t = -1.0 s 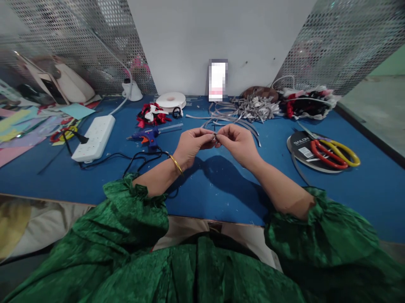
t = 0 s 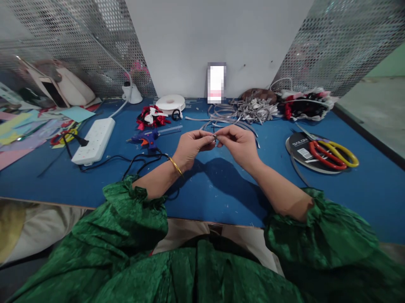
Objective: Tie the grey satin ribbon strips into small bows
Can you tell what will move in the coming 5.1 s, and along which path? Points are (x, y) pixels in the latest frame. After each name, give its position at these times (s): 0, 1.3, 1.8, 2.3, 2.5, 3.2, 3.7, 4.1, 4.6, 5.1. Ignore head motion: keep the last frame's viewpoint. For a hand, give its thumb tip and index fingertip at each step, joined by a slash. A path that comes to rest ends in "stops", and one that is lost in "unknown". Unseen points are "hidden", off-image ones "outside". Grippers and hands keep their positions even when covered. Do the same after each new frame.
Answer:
small grey satin ribbon bow: (215, 138) (216, 140) (218, 140) (215, 141) (215, 142) (219, 146) (218, 145) (215, 143) stops
left hand: (216, 137)/(214, 138) (216, 144)/(215, 141) (221, 142)/(217, 142) (216, 137)/(215, 142) (215, 138)/(214, 143) (219, 145)/(216, 152) (215, 140)/(213, 146) (214, 139)/(212, 144) (216, 140)/(213, 146) (213, 140)/(210, 147)
right hand: (219, 136)/(216, 137) (222, 138)/(220, 139) (221, 137)/(220, 140) (218, 136)/(218, 140) (216, 137)/(218, 141) (220, 136)/(224, 143) (219, 133)/(222, 141) (214, 135)/(219, 144) stops

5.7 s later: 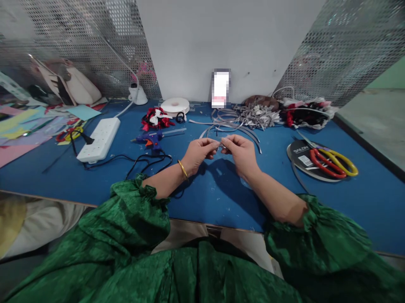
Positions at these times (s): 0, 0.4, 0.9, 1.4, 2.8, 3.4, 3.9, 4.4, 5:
right hand: (222, 139)/(225, 145) (222, 139)/(222, 143) (222, 140)/(224, 146) (222, 140)/(225, 146) (219, 149)/(222, 151) (218, 140)/(222, 147) (218, 146)/(222, 147) (218, 145)/(222, 146) (224, 148)/(220, 147)

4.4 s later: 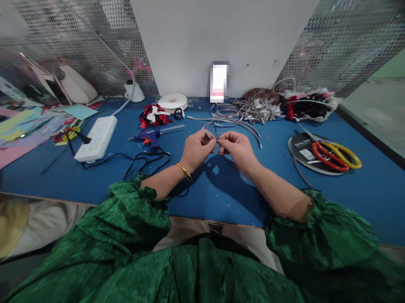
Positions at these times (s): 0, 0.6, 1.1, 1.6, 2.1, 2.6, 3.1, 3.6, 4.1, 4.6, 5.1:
left hand: (216, 141)/(215, 143) (216, 144)/(217, 144) (218, 142)/(216, 145) (217, 139)/(214, 143) (218, 138)/(214, 142) (216, 137)/(212, 141) (215, 136)/(211, 140) (216, 136)/(212, 141) (220, 136)/(214, 141) (218, 133)/(211, 140) (216, 131)/(209, 138)

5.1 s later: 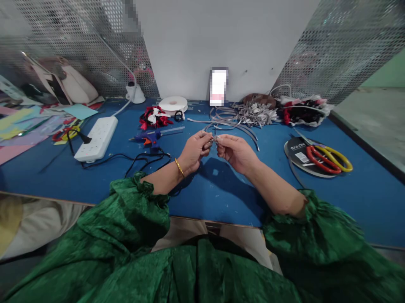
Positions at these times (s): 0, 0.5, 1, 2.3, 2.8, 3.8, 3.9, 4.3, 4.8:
small grey satin ribbon bow: (215, 140) (218, 142) (217, 144) (219, 146) (218, 143) (215, 141) (216, 142) (216, 142) (221, 146)
left hand: (216, 133)/(210, 140) (220, 137)/(212, 143) (218, 135)/(212, 142) (225, 145)/(217, 150) (223, 145)/(215, 148) (219, 141)/(216, 145) (219, 140)/(216, 146) (217, 138)/(214, 146) (223, 149)/(217, 152)
right hand: (218, 139)/(219, 141) (218, 141)/(224, 147) (217, 140)/(228, 148) (218, 138)/(228, 146) (217, 138)/(220, 146) (213, 143)/(218, 153) (214, 141)/(219, 153) (220, 135)/(222, 151) (217, 136)/(222, 149)

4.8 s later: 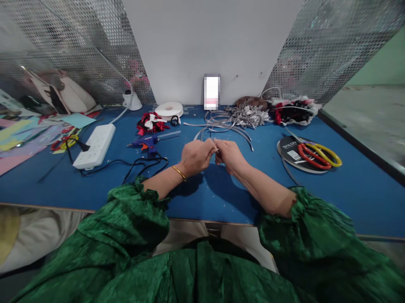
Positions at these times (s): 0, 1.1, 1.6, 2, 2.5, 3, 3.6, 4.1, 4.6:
small grey satin ribbon bow: (215, 147) (209, 143) (210, 144) (211, 145) (208, 144) (208, 144) (210, 142) (208, 144) (211, 141)
left hand: (217, 151)/(212, 154) (212, 139)/(207, 148) (211, 141)/(208, 146) (212, 142)/(209, 146) (213, 142)/(208, 146) (211, 140)/(205, 146) (213, 142)/(208, 147) (210, 137)/(205, 146) (211, 142)/(211, 141)
right hand: (211, 138)/(217, 151) (208, 145)/(215, 153) (206, 149)/(212, 152) (206, 151)/(215, 155) (207, 145)/(217, 151) (206, 147)/(210, 151) (205, 148)/(215, 155) (208, 143)/(215, 150) (214, 137)/(219, 150)

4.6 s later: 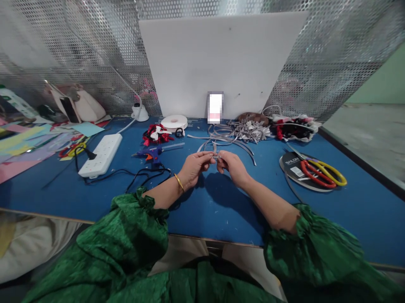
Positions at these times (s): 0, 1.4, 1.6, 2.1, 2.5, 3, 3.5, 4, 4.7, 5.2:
left hand: (215, 155)/(215, 155) (215, 154)/(213, 159) (217, 155)/(213, 160) (216, 155)/(213, 160) (216, 156)/(214, 160) (218, 159)/(213, 163) stops
right hand: (219, 151)/(223, 164) (215, 155)/(223, 164) (213, 156)/(223, 165) (214, 156)/(223, 164) (213, 159)/(219, 166) (214, 160)/(221, 165) (215, 158)/(220, 164) (219, 150)/(223, 159) (220, 147)/(221, 156) (217, 157)/(218, 156)

